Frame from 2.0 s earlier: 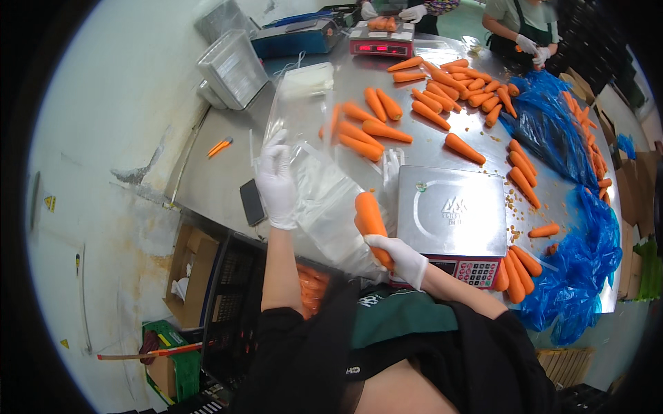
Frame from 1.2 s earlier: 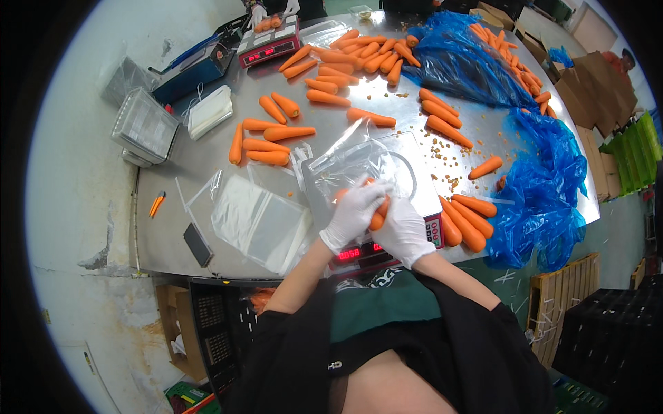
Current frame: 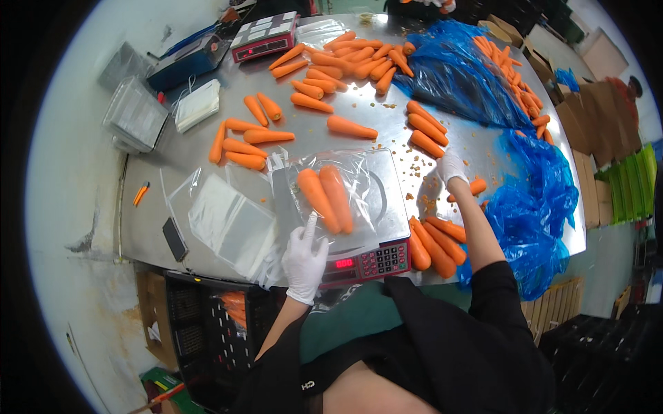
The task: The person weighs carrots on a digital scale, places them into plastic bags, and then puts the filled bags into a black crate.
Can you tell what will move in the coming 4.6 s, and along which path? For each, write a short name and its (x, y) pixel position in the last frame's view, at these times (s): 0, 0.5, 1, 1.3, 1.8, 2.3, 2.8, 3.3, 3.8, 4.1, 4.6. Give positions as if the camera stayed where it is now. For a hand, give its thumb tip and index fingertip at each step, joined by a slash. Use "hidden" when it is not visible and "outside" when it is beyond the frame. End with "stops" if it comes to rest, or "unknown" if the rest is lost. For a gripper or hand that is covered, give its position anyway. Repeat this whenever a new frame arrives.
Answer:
clear plastic bag: (334, 200) (332, 207) (323, 208) (322, 211) (306, 203) (319, 221) (322, 220) (316, 220) (321, 215) (319, 214) (317, 211)
pair of carrots: (326, 199) (326, 199) (326, 199) (328, 204) (311, 169) (322, 191) (323, 190) (320, 194) (327, 187) (322, 188) (318, 197)
single carrot: (427, 145) (385, 235) (312, 230) (316, 226) (315, 185) (319, 210) (319, 208) (317, 212) (321, 207) (322, 208) (320, 219)
left hand: (326, 244)/(311, 218) (310, 236)/(306, 224) (309, 256)/(299, 238) (304, 232)/(300, 210) (273, 231)/(271, 224) (298, 283)/(296, 274) (352, 299)/(357, 294) (366, 289)/(368, 281) (271, 313)/(279, 301) (293, 262)/(295, 257) (304, 234)/(300, 214)
right hand: (435, 158)/(441, 158) (417, 253)/(425, 256) (373, 220)/(377, 225) (358, 212)/(365, 226) (366, 202)/(366, 214) (369, 271)/(374, 287) (376, 266)/(375, 277) (368, 271)/(369, 283) (393, 259)/(389, 232) (370, 245)/(366, 240) (365, 244)/(375, 226)

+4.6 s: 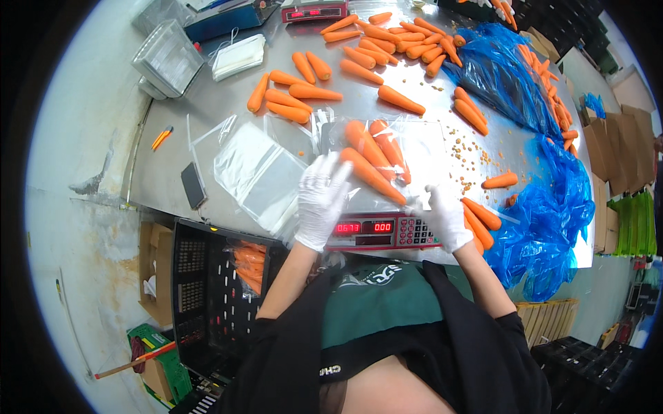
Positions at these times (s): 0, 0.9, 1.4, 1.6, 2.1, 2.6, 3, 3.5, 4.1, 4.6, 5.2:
clear plastic bag: (375, 164) (212, 271) (209, 306) (234, 305) (239, 279) hidden hidden hidden hidden hidden hidden
pair of carrots: (379, 149) (208, 270) (199, 302) (225, 300) (231, 274) hidden hidden hidden hidden hidden hidden
single carrot: (371, 175) (237, 270) (234, 310) (256, 312) hidden hidden hidden hidden hidden hidden hidden
clear plastic bag: hidden hidden hidden hidden hidden (263, 174) (263, 174) (263, 179) (273, 190) (249, 157) (356, 158)
pair of carrots: (470, 110) (470, 110) (470, 110) (470, 110) (470, 110) (470, 110) (465, 107) (438, 97) (314, 181) (278, 197) (353, 180)
left hand: (351, 188)/(352, 165) (254, 272)/(230, 263) (218, 305)/(219, 313) (243, 301)/(247, 309) (256, 277)/(260, 280) (227, 245)/(225, 238) (287, 228)/(287, 220) (288, 228)/(285, 222) (261, 188)/(262, 186) (218, 175)/(215, 172) (327, 158)/(328, 154)
right hand: (410, 209)/(423, 193) (207, 236)/(216, 255) (236, 268)/(244, 265) (263, 274)/(270, 273) (269, 283)/(272, 280) (348, 159)/(351, 157) (471, 130)/(478, 118) (446, 123)/(448, 118) (336, 221)/(334, 206) (286, 229)/(292, 222) (380, 200)/(387, 188)

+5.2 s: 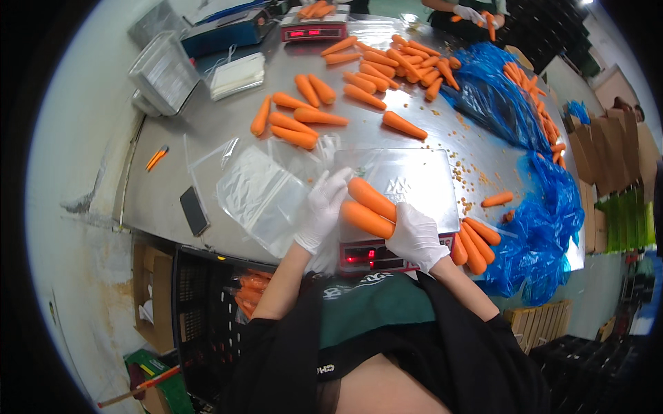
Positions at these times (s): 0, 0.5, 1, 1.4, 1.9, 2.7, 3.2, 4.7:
clear plastic bag: (368, 186) (389, 185) (395, 181) (398, 187) (407, 186) (393, 194) (393, 188) (385, 194)
pair of carrots: (371, 209) (407, 226) (403, 193) (407, 188) (407, 188) (407, 188) (405, 187) (396, 169)
single carrot: (479, 243) (479, 243) (479, 243) (479, 243) (477, 237) (371, 193) (372, 187) (368, 170)
left hand: (343, 188)/(343, 184) (380, 198)/(385, 189) (383, 215)/(376, 186) (378, 229)/(378, 195) (386, 224)/(388, 207) (306, 210)/(300, 197) (362, 213)/(361, 224) (405, 284)/(409, 278)
right hand: (395, 227)/(401, 215) (428, 242)/(433, 230) (396, 216)/(411, 209) (440, 240)/(437, 236) (489, 255)/(490, 255) (482, 210)/(476, 210) (429, 215)/(426, 224) (425, 257)/(422, 270)

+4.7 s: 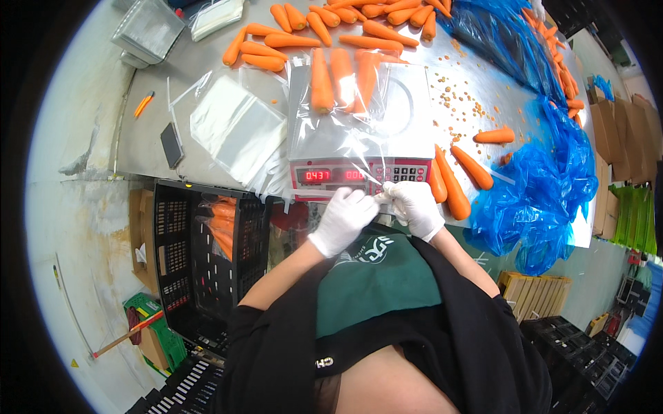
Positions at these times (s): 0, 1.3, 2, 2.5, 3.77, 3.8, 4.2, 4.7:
clear plastic bag: hidden hidden hidden hidden (198, 261) (198, 261) (198, 261) (213, 242)
clear plastic bag: (342, 109) (342, 113) (343, 107) (347, 103) (271, 199) (262, 209) (198, 281) (234, 261)
pair of carrots: (354, 80) (357, 85) (357, 84) (359, 92) (272, 208) (262, 215) (200, 280) (239, 260)
single carrot: (321, 82) (323, 85) (324, 85) (325, 94) (283, 231) (274, 237) (188, 284) (228, 266)
left hand: (365, 216)/(370, 209) (363, 225)/(369, 218) (296, 172)/(309, 157) (309, 137)/(314, 139) (280, 205)/(271, 199) (265, 211)/(259, 205) (201, 278)/(203, 281) (235, 259)/(239, 259)
right hand: (388, 185)/(384, 200) (395, 187)/(388, 201) (392, 151)/(388, 146) (404, 140)/(401, 150) (226, 174)/(237, 189) (215, 181)/(225, 194) (236, 168)/(244, 182) (243, 241)/(246, 239)

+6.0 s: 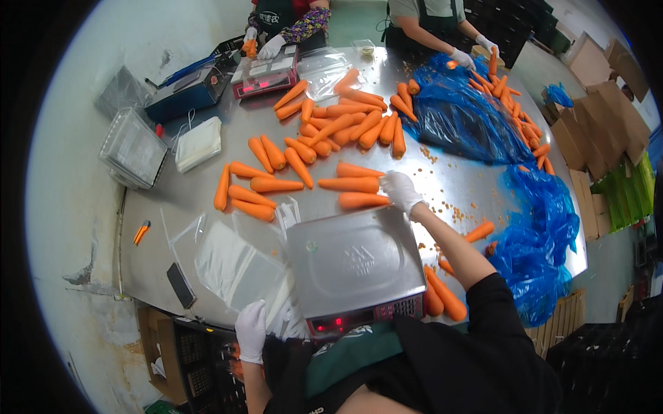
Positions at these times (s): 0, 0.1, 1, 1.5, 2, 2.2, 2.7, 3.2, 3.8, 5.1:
clear plastic bag: (243, 269) (243, 269) (242, 278) (248, 275) (247, 276) (247, 281) (234, 274) (318, 233) (339, 246) (337, 249)
pair of carrots: (394, 132) (394, 132) (415, 183) (437, 204) (389, 200) (281, 300) (228, 281) (316, 247) (348, 251) (328, 254)
single carrot: (448, 267) (448, 267) (448, 267) (448, 267) (448, 267) (448, 267) (448, 267) (448, 267) (438, 236) (355, 259)
left hand: (261, 314)/(260, 308) (269, 316)/(267, 310) (280, 324)/(280, 317) (263, 301)/(262, 297) (230, 294)/(228, 294) (226, 291)/(225, 291) (255, 309)/(248, 301) (312, 303)/(284, 270) (332, 318)/(316, 288) (318, 289)/(321, 293)
right hand: (375, 184)/(379, 189) (394, 162)/(397, 163) (413, 203)/(433, 201) (441, 216)/(452, 215) (406, 234)/(405, 223) (319, 317)/(314, 299) (255, 306)/(251, 289) (316, 278)/(328, 256) (456, 239)/(457, 237) (376, 274)/(372, 280)

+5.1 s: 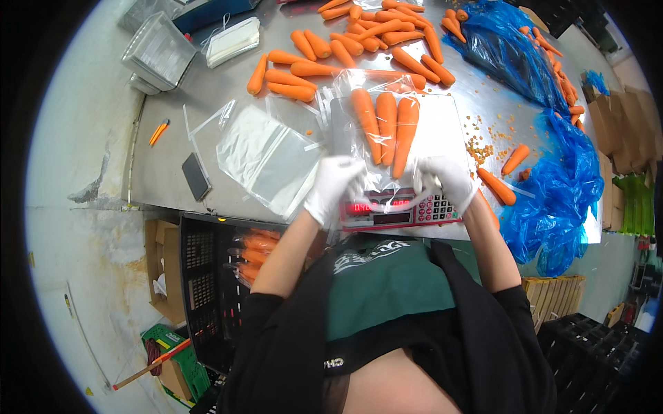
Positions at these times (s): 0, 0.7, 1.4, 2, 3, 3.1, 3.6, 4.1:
clear plastic bag: (379, 135) (378, 143) (379, 146) (379, 143) (380, 139) (380, 136) (349, 158) (257, 306)
pair of carrots: (377, 126) (363, 120) (363, 123) (363, 123) (365, 122) (368, 118) (342, 146) (249, 307)
single carrot: (405, 135) (386, 125) (386, 128) (386, 129) (399, 124) (398, 121) (363, 154) (265, 321)
left hand: (362, 160)/(363, 167) (346, 203)/(349, 197) (425, 235)/(425, 228) (328, 235)/(337, 216) (402, 159)/(408, 133) (399, 156)/(402, 126) (331, 206)/(319, 192) (243, 313)/(243, 308)
right hand: (424, 155)/(419, 162) (432, 200)/(435, 211) (427, 215)/(428, 227) (441, 190)/(440, 175) (426, 170)/(433, 168) (429, 184)/(435, 155) (376, 176)/(387, 176) (267, 256)/(280, 260)

